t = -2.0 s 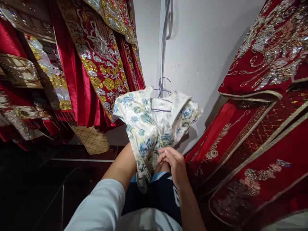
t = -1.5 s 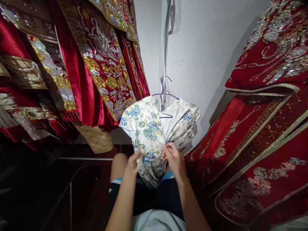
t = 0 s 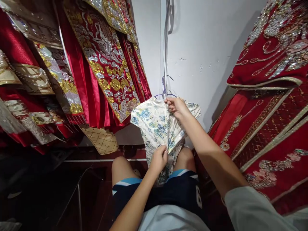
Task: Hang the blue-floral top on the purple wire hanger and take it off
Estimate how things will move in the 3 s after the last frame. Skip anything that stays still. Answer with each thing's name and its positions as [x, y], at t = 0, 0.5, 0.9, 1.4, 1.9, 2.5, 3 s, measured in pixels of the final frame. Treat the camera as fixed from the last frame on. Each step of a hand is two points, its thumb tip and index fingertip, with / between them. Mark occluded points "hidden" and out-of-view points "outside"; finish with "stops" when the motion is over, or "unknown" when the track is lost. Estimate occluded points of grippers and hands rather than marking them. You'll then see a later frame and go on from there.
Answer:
blue-floral top: [163, 132] [161, 130] [157, 128] [168, 138] [169, 157] [163, 148] [156, 140]
left hand: [166, 152]/[165, 156] [168, 100]/[168, 103] [124, 107]/[124, 109] [146, 132]/[147, 135] [164, 133]/[174, 131] [139, 135]/[136, 136] [133, 116]/[133, 117]
right hand: [165, 98]/[166, 100] [166, 101]/[169, 106] [164, 123]/[165, 127] [175, 139]/[180, 146] [167, 149]/[162, 145] [181, 122]/[183, 120] [175, 113]/[178, 117]

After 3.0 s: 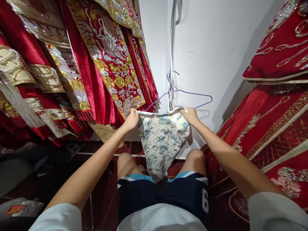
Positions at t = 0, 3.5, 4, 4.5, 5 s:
blue-floral top: [161, 138] [135, 157] [169, 132] [169, 132] [164, 131]
purple wire hanger: [174, 100] [135, 130] [151, 117] [172, 100] [172, 100]
left hand: [138, 113]/[138, 114] [154, 107]/[154, 109] unknown
right hand: [181, 111]/[184, 115] [173, 115]/[170, 113] [220, 98]/[216, 103] [216, 112]/[212, 113] [167, 136]/[168, 143]

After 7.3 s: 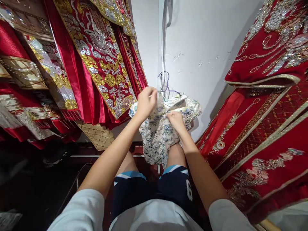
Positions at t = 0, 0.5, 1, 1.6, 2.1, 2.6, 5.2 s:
blue-floral top: [161, 127] [162, 131] [171, 158] [161, 152] [151, 139] [159, 132] [147, 151]
left hand: [155, 92]/[157, 94] [139, 126]/[140, 129] [176, 133]/[179, 137] [149, 157]/[146, 159] [132, 129]/[135, 130] [140, 110]/[142, 113] unknown
right hand: [166, 115]/[168, 118] [170, 138]/[171, 143] [178, 139]/[169, 147] [173, 131]/[172, 127] [165, 109]/[166, 110] [177, 113]/[180, 115] [167, 192]/[152, 148]

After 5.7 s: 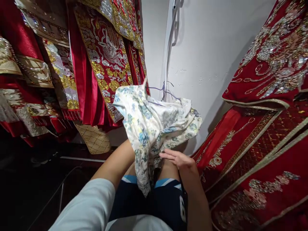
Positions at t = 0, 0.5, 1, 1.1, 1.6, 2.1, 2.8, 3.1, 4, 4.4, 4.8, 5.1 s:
blue-floral top: [153, 128] [153, 137] [150, 135] [150, 135] [154, 134] [157, 137] [155, 135] [154, 135] [155, 133] [158, 136] [163, 156] [161, 166]
right hand: [176, 158]/[165, 151] [167, 148]/[167, 149] [163, 147]/[165, 152] [163, 148]/[165, 153] [150, 146]/[153, 150] [163, 107]/[164, 107] [166, 109]/[168, 113] [165, 113]/[165, 117] [162, 124]/[163, 129] [159, 143]/[160, 148] [170, 147]/[166, 150] [170, 147]/[161, 150]

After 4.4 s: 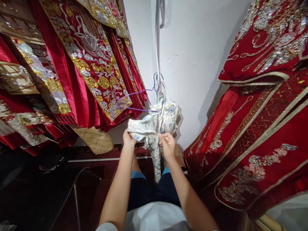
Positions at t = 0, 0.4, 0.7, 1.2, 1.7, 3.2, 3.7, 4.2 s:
blue-floral top: [158, 128] [164, 147] [164, 156] [157, 162] [149, 141] [158, 135] [159, 128] [156, 129]
purple wire hanger: [147, 99] [147, 99] [147, 99] [147, 99] [147, 99] [156, 98] [156, 95] [157, 97]
left hand: [131, 122]/[134, 124] [162, 131]/[160, 136] [171, 135]/[174, 132] [142, 156]/[136, 156] [131, 130]/[128, 131] [136, 101]/[139, 101] [129, 108]/[130, 101] [135, 114]/[129, 106]
right hand: [160, 135]/[161, 139] [171, 137]/[167, 141] [170, 137]/[162, 141] [174, 149]/[174, 151] [162, 111]/[160, 109] [180, 104]/[177, 101] unknown

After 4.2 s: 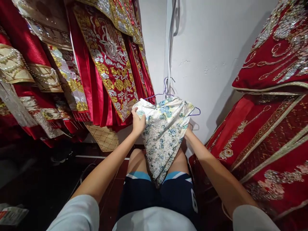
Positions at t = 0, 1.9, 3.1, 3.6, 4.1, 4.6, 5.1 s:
blue-floral top: [163, 132] [174, 123] [159, 149] [127, 164] [167, 134] stops
purple wire hanger: [167, 101] [163, 93] [151, 117] [133, 131] [151, 117] [168, 104] [168, 104]
left hand: [144, 115]/[138, 108] [148, 100]/[148, 101] [144, 106]/[144, 115] [153, 102]/[162, 116] unknown

